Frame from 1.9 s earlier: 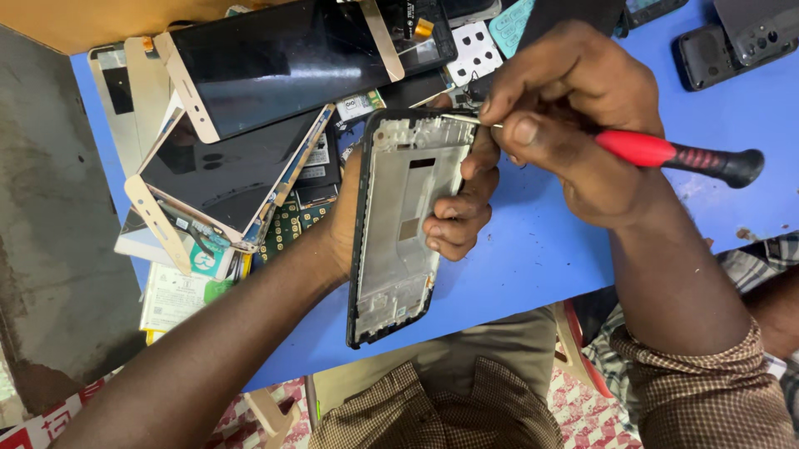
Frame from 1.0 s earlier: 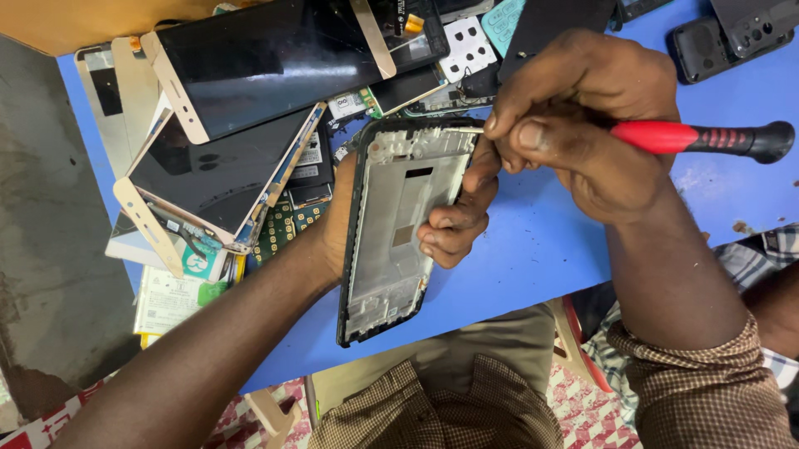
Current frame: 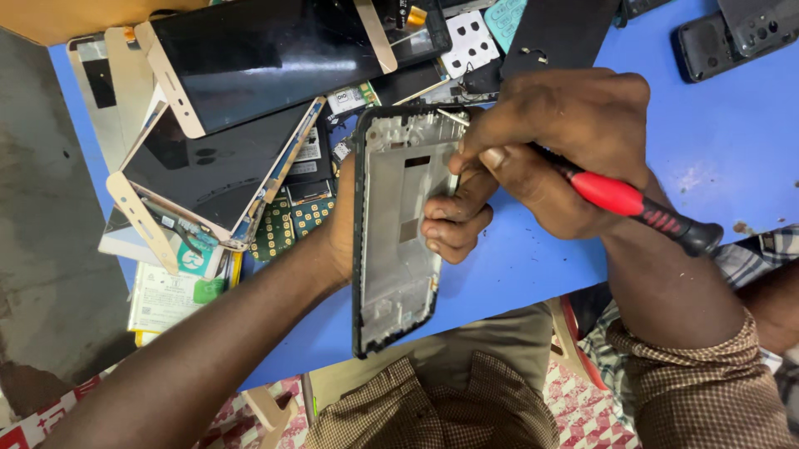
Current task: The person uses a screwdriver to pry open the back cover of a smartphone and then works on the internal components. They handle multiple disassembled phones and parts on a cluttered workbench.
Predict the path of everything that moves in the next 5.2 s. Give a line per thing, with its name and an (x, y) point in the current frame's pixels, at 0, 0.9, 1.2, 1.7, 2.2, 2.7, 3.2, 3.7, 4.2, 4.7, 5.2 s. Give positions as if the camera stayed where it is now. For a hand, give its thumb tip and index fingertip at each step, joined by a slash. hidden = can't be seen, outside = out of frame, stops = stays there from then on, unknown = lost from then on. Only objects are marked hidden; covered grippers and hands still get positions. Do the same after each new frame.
red and black screwdriver: (602, 191) (625, 79) (579, 102) (674, 101) (566, 86) (556, 117) (550, 143) (512, 177) (505, 224) (508, 195) (494, 196)
silver phone midframe with black rim: (406, 228) (466, 142) (476, 161) (452, 87) (448, 90) (459, 101) (484, 122) (450, 109) (423, 100) (428, 87) (413, 81)
left hand: (383, 124)/(441, 191) (450, 110)/(422, 41) (463, 124)/(451, 47) (385, 48)/outside (389, 50)/outside (407, 67)/(404, 0) (458, 151)/outside (358, 33)/outside (317, 11)/outside (318, 4)/outside (318, 10)/(373, 9)
right hand: (482, 138)/(476, 143) (503, 52)/(524, 0) (475, 55)/(492, 37) (587, 11)/outside (500, 43)/outside (481, 79)/(478, 22) (467, 119)/(462, 69) (432, 167)/(425, 139) (455, 241)/(447, 223) (427, 190)/(421, 172) (423, 204)/(428, 188)

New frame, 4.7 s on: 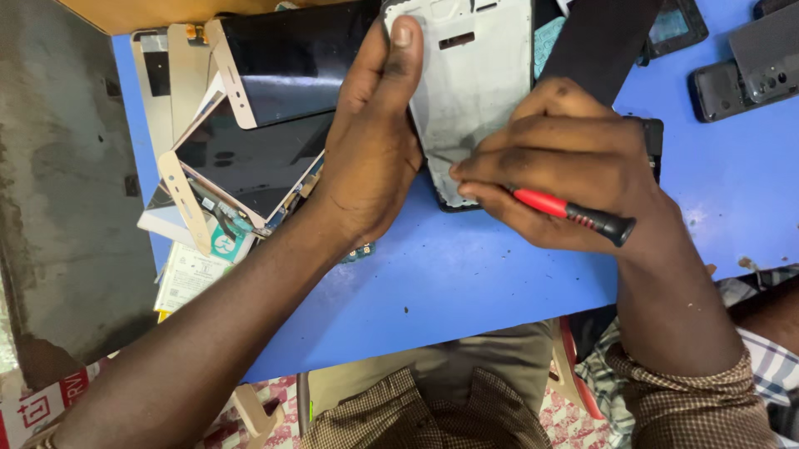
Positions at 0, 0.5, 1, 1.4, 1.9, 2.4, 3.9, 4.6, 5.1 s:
red and black screwdriver: (537, 200) (522, 200) (522, 202) (521, 203) (528, 205) (532, 210) (530, 199) (517, 203) (515, 223)
silver phone midframe with black rim: (472, 94) (456, 87) (455, 89) (456, 96) (461, 107) (463, 111) (458, 116) (453, 105) (450, 105)
left hand: (385, 9)/outside (380, 15)/(426, 19) (387, 35)/(415, 26) (391, 32)/(422, 28) (395, 38)/(422, 42) (402, 49)/(426, 44) (398, 55)/(424, 64) (387, 42)/(403, 36) (386, 32)/(410, 53)
right hand: (458, 189)/(456, 171) (453, 203)/(460, 188) (445, 204)/(458, 192) (455, 211)/(461, 194) (466, 229)/(466, 213) (469, 233)/(461, 223) (468, 225)/(464, 213) (444, 193)/(448, 185) (462, 236)/(455, 220)

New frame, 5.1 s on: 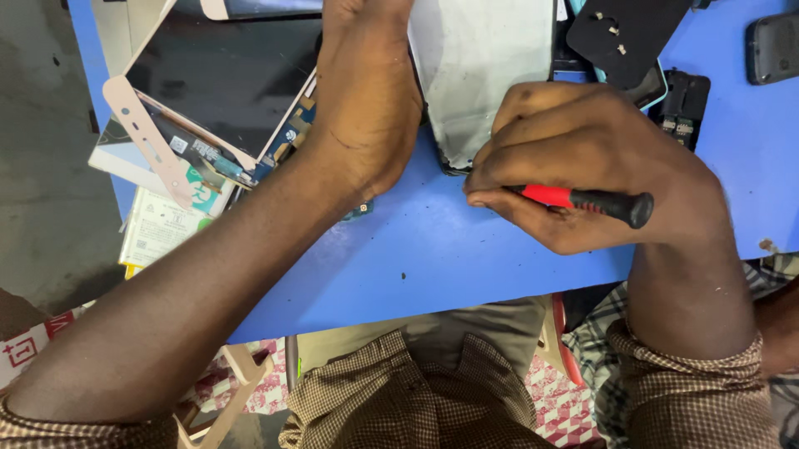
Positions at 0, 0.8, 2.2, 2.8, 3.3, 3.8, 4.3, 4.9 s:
red and black screwdriver: (544, 195) (617, 128) outside (733, 4) outside outside outside outside
silver phone midframe with black rim: (481, 52) (512, 47) outside (510, 67) (483, 103) (480, 137) (479, 118) (479, 118)
left hand: outside outside/(450, 56) (579, 235)/(583, 221) (557, 285)/(567, 273) (523, 203)/(565, 150) (497, 190)/(539, 168) (503, 219)/(542, 199) (608, 422)/(654, 379)
right hand: (482, 207)/(477, 188) (558, 135)/(552, 121) outside (607, 17)/outside outside outside outside outside

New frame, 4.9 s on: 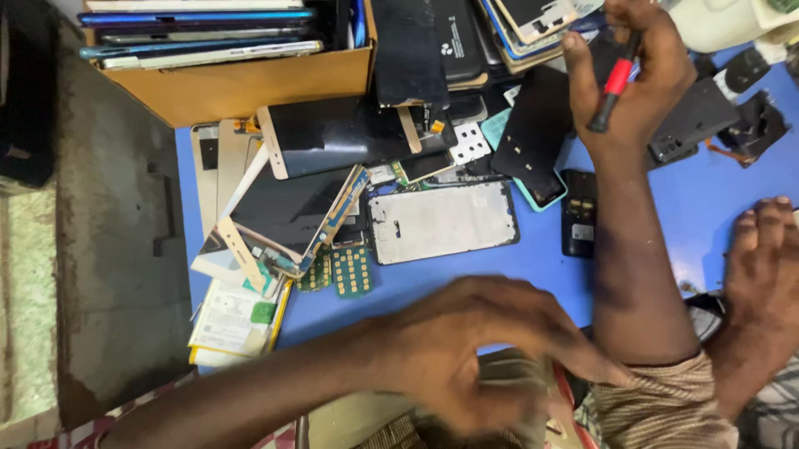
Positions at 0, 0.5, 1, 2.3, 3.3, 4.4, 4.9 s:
red and black screwdriver: (618, 75) (638, 74) (604, 101) (503, 224) (502, 172) (553, 135) (527, 153)
silver phone midframe with black rim: (443, 222) (443, 222) (443, 222) (444, 246) stops
flat black phone panel: (534, 127) (534, 127) (534, 127) (534, 127) (539, 100) (557, 69) (559, 81)
teal keypad phone shell: (524, 160) (524, 160) (524, 160) (524, 160) hidden (515, 111) (508, 102)
left hand: (545, 422)/(573, 385) outside (487, 409)/(508, 407) (502, 411)/(519, 406) (511, 410)/(525, 401) (509, 404)/(514, 397) (508, 405)/(520, 397)
right hand: (576, 36)/(618, 7) (598, 46)/(620, 31) (549, 66)/(568, 47) (469, 267)/(468, 211) (463, 208)/(478, 154) (532, 141)/(533, 117) (495, 170)/(501, 136)

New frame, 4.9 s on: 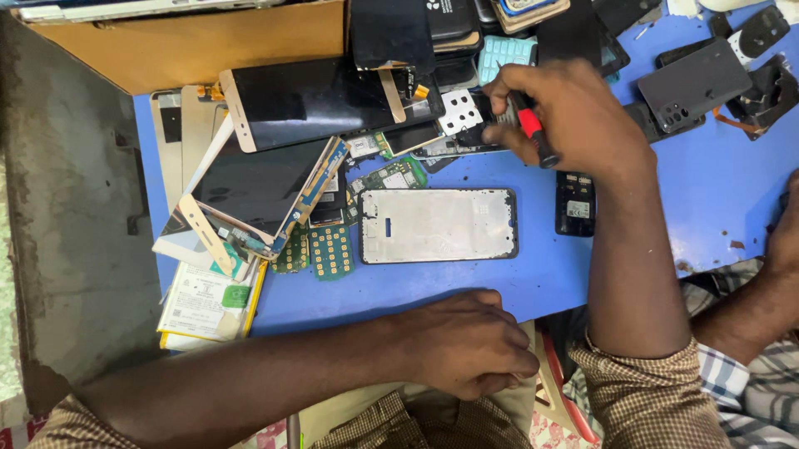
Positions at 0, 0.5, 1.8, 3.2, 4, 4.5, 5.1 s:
red and black screwdriver: (528, 121) (517, 123) (657, 82) (627, 114) (632, 105) (624, 115) (596, 114)
light blue HTC phone without back cover: (474, 130) (476, 133) (526, 106) (498, 175) (473, 103) (449, 88) (458, 95)
left hand: (502, 385)/(514, 378) (501, 388)/(513, 378) (526, 385)/(534, 371) (467, 173)/(480, 130) (462, 175)/(389, 52) (444, 152)/(356, 41) (444, 157)/(371, 44)
right hand: (493, 140)/(501, 102) (485, 176)/(501, 108) (558, 81)/(612, 76) (538, 127)/(590, 113) (532, 135)/(563, 105) (534, 130)/(578, 118) (515, 129)/(551, 119)

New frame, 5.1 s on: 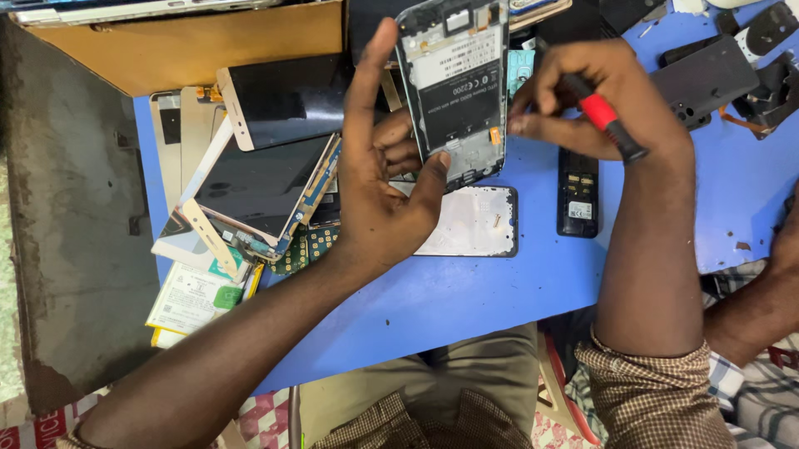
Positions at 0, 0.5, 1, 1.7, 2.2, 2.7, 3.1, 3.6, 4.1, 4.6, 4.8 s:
red and black screwdriver: (595, 110) (630, 101) (621, 117) (595, 130) (598, 128) (589, 131) (601, 133) (613, 114) (637, 94) (671, 85) (691, 71)
light blue HTC phone without back cover: (456, 92) (491, 119) (486, 123) (477, 115) (473, 107) (471, 106) (477, 105) (475, 108) (491, 87) (516, 75) (515, 71)
left hand: (443, 155)/(367, 43) (459, 177)/(425, 65) (459, 177)/(417, 64) (451, 172)/(406, 59) (450, 167)/(395, 44) (449, 168)/(391, 48) (450, 165)/(398, 47) (450, 171)/(393, 50) (454, 149)/(446, 80) (462, 163)/(464, 87) (444, 139)/(442, 64)
right hand: (514, 127)/(550, 116) (532, 88)/(535, 54) (514, 83)/(530, 31) (509, 77)/(527, 70) (502, 85)/(526, 48) (497, 87)/(507, 72) (509, 83)/(527, 66) (529, 59)/(549, 20) (549, 37)/(571, 23) (581, 20)/(605, 39) (592, 37)/(625, 27)

